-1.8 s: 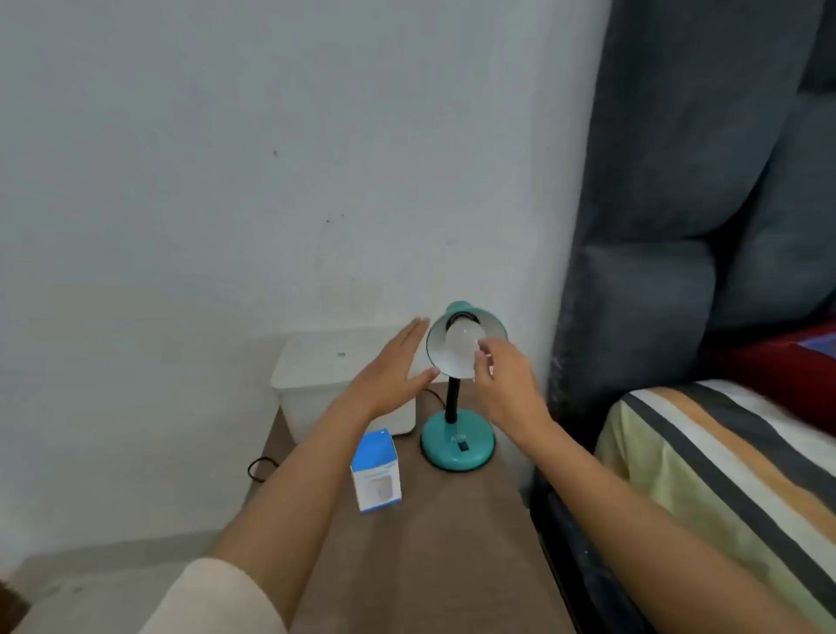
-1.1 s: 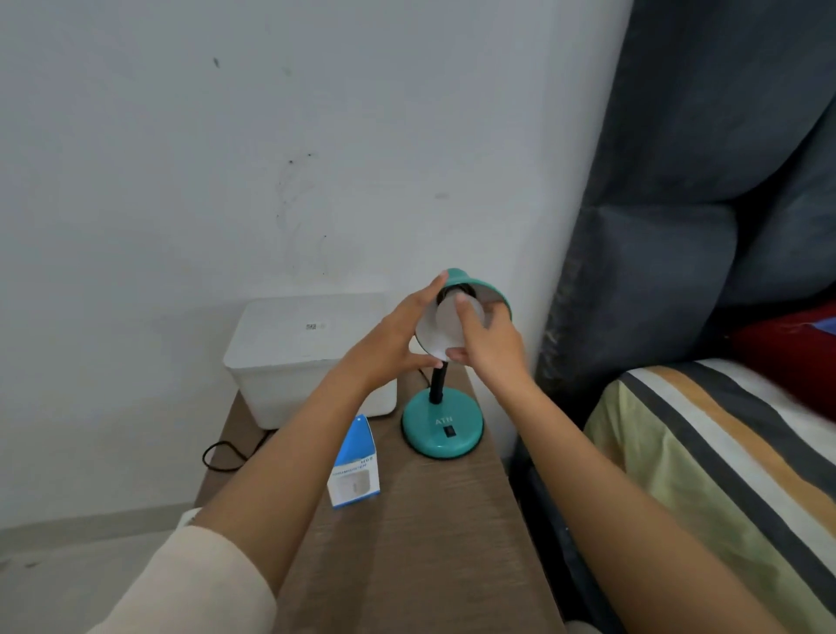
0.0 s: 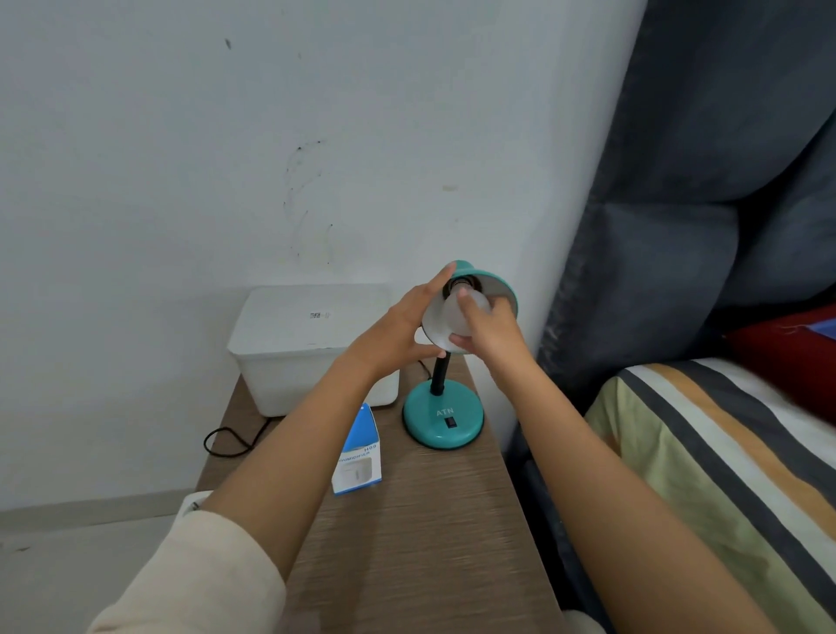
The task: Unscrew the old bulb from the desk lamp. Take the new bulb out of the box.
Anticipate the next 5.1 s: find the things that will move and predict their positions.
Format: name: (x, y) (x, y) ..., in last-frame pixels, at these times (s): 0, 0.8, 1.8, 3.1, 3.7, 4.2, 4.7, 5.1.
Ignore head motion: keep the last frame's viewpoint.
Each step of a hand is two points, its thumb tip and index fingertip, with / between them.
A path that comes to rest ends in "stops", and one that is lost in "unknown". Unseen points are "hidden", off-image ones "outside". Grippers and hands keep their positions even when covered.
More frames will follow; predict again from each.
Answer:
white light bulb: (465, 307) (467, 313) (434, 476) (413, 492) stops
white light bulb: hidden hidden hidden hidden (346, 449) (342, 447) (346, 437) (368, 436)
left hand: (450, 351)/(451, 264) (448, 350)/(451, 263) (367, 460)/(342, 418) (360, 478)/(331, 412) (363, 476)/(322, 400) (361, 475)/(321, 406) stops
right hand: (459, 288)/(480, 293) (448, 319)/(474, 287) (418, 489)/(435, 454) (349, 453)/(344, 427) (351, 371)/(350, 365) (335, 455)/(343, 436) (334, 435)/(337, 409) (352, 452)/(367, 416)

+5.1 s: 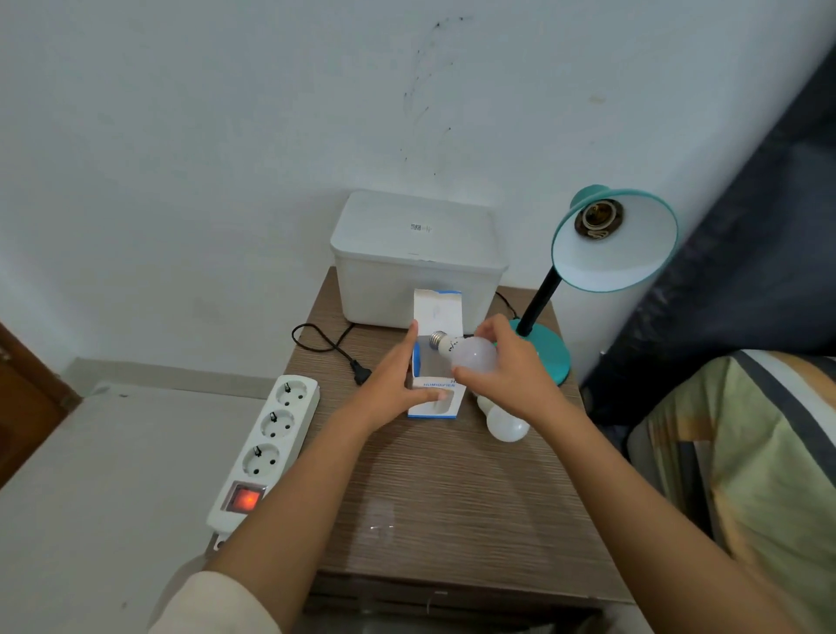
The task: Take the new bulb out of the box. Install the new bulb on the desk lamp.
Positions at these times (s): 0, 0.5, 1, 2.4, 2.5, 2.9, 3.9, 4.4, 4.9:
white light bulb: (470, 354) (496, 356) (491, 350) (586, 304) (603, 281) (620, 236) stops
left hand: (449, 391)/(412, 321) (448, 395)/(416, 319) (446, 401)/(421, 330) (513, 338)/(510, 258) (540, 320)/(540, 230) (580, 282)/(619, 178) (582, 285)/(616, 186) stops
right hand: (451, 367)/(470, 335) (475, 358)/(487, 338) (467, 331)/(478, 327) (560, 294)/(581, 265) (584, 271)/(605, 245) (603, 239)/(638, 203) (602, 225)/(625, 240) (606, 231)/(642, 227) (601, 224)/(630, 235)

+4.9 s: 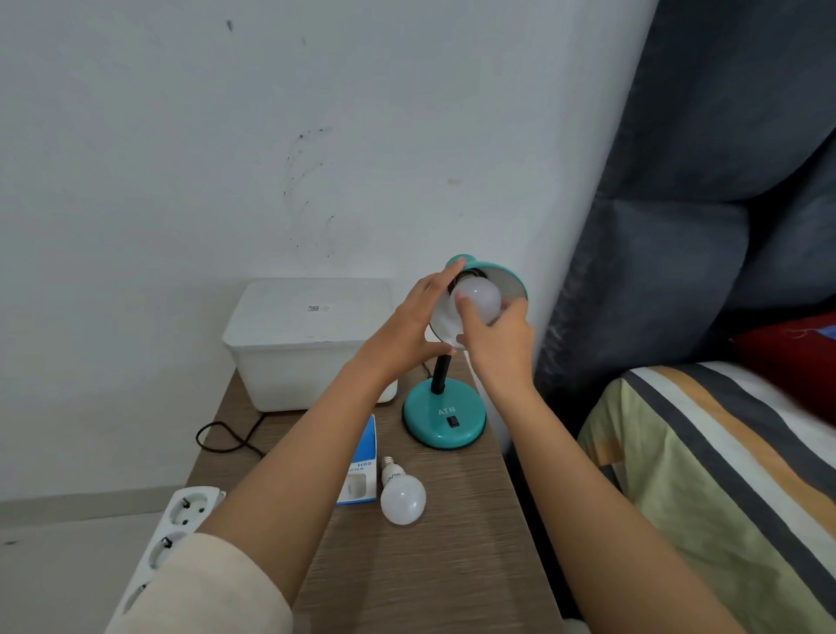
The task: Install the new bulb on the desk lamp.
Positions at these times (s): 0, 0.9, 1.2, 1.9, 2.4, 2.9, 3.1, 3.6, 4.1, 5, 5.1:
left hand: (459, 348)/(460, 259) (460, 350)/(459, 262) (455, 350)/(456, 262) (457, 350)/(458, 262) (452, 351)/(455, 260) (454, 352)/(458, 260) (454, 350)/(456, 259) (456, 351)/(458, 262) (459, 348)/(462, 260) (355, 343)/(338, 316) (324, 338)/(300, 317)
right hand: (454, 295)/(488, 297) (453, 299)/(495, 276) (452, 288)/(491, 286) (452, 309)/(496, 273) (454, 291)/(493, 282) (455, 296)/(494, 291) (453, 301)/(489, 288) (458, 305)/(494, 276) (468, 289)/(495, 292) (399, 377)/(412, 375) (391, 368)/(404, 367)

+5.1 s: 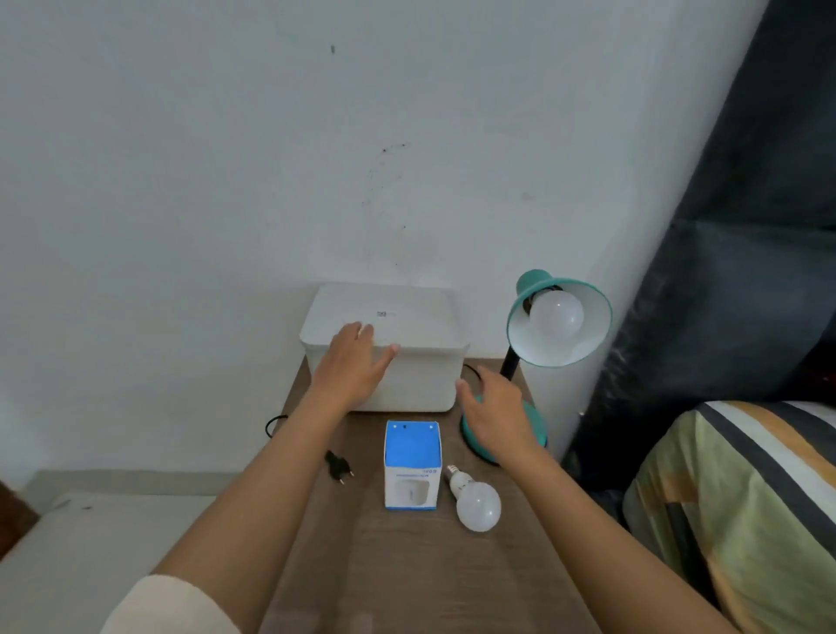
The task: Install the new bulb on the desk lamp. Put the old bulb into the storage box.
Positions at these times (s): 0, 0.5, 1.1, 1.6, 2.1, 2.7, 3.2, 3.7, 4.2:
white light bulb: (475, 503) (475, 503) (475, 503) (475, 503) (475, 503) (475, 503) (475, 503) (492, 471) (493, 455)
white storage box lid: (385, 315) (383, 317) (374, 291) (379, 531) (396, 631) (401, 608) (402, 609) (401, 619) (401, 619)
left hand: (398, 344)/(373, 321) (329, 329)/(320, 318) (297, 312)/(288, 284) (269, 589)/(248, 535) outside outside/(271, 631) outside/(283, 613) (351, 352)/(296, 328) (359, 338)/(305, 322)
right hand: (463, 377)/(472, 377) (441, 327)/(457, 322) (442, 309)/(477, 289) (475, 573)/(505, 517) outside/(507, 625) outside/(517, 619) (503, 632)/(516, 593) (480, 481)/(504, 443) (475, 461)/(500, 430)

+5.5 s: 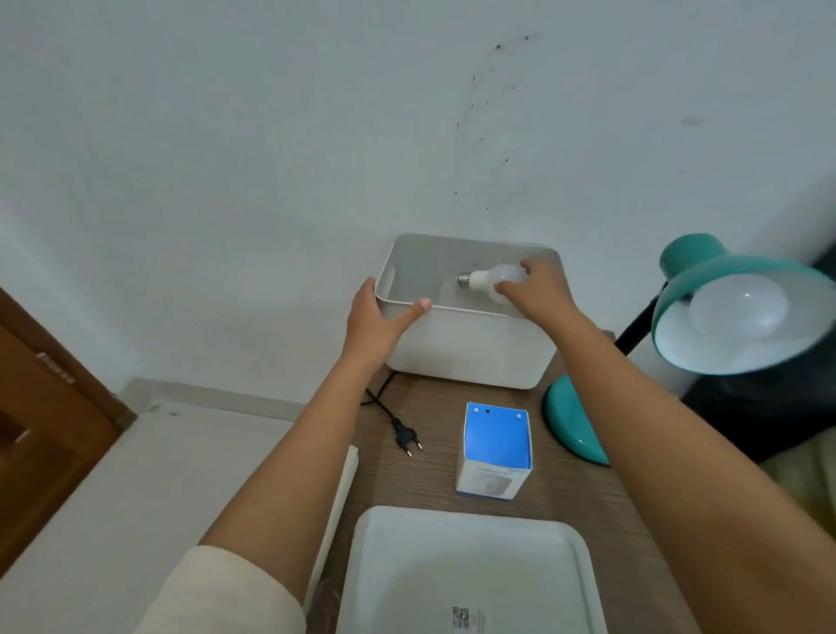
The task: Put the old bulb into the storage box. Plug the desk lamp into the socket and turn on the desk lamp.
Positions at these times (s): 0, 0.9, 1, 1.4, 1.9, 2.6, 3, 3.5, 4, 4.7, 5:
white storage box lid: (470, 601) (468, 606) (469, 602) outside (464, 442) (467, 283) (469, 278) stops
left hand: (433, 299)/(388, 280) (385, 612)/(353, 555) (383, 612)/(352, 555) outside/(344, 575) (350, 448)/(313, 382) (405, 269)/(380, 244) (409, 262)/(384, 241) (415, 258)/(410, 252) (400, 271)/(390, 254) (373, 287)/(361, 275) (342, 392)/(325, 373)
right hand: (498, 282)/(517, 268) (575, 631)/(597, 581) (576, 631)/(597, 580) outside/(636, 623) (603, 472)/(633, 413) (552, 275)/(563, 253) (544, 268)/(558, 251) (551, 274)/(563, 265) (556, 290)/(573, 273) (550, 293)/(560, 269) (448, 366)/(450, 337)

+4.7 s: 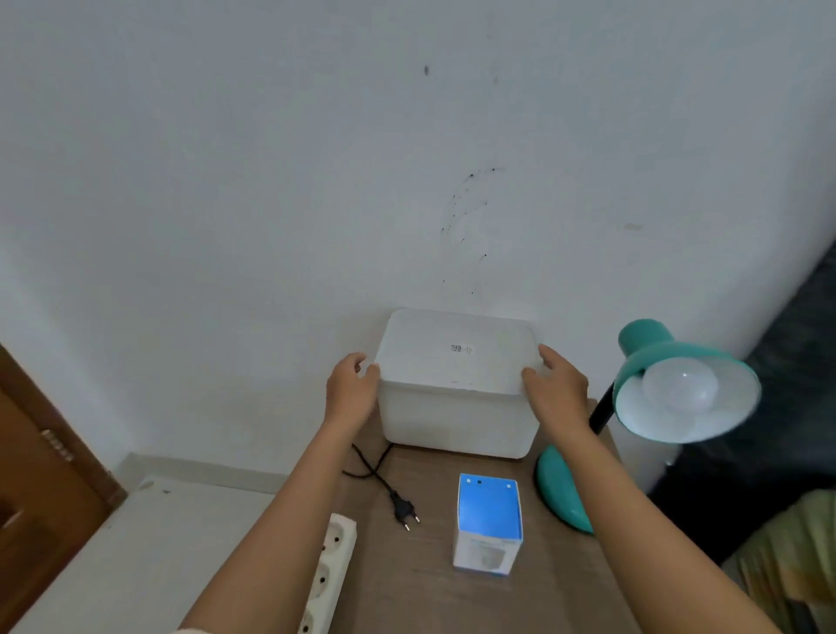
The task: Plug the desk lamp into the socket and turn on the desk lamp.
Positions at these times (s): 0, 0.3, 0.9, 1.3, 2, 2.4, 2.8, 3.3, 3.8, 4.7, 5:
black power plug with cord: (404, 510) (404, 510) (393, 499) (357, 487) (325, 532) stops
left hand: (372, 366)/(361, 355) (342, 466)/(327, 448) (336, 571)/(307, 528) (335, 572)/(307, 530) (336, 574)/(308, 527) (334, 575)/(307, 529) (339, 575)/(312, 533) (374, 499)/(357, 476) (616, 481)/(589, 463) (586, 502)/(538, 458) (585, 501)/(541, 457)
right hand: (527, 370)/(536, 348) (440, 439)/(441, 411) (391, 510)/(385, 488) (349, 499)/(349, 476) (318, 537)/(317, 520) (322, 531)/(321, 520) (322, 539)/(320, 524) (450, 491)/(450, 482) (634, 516)/(638, 491) (602, 495)/(623, 468) (605, 495)/(623, 468)

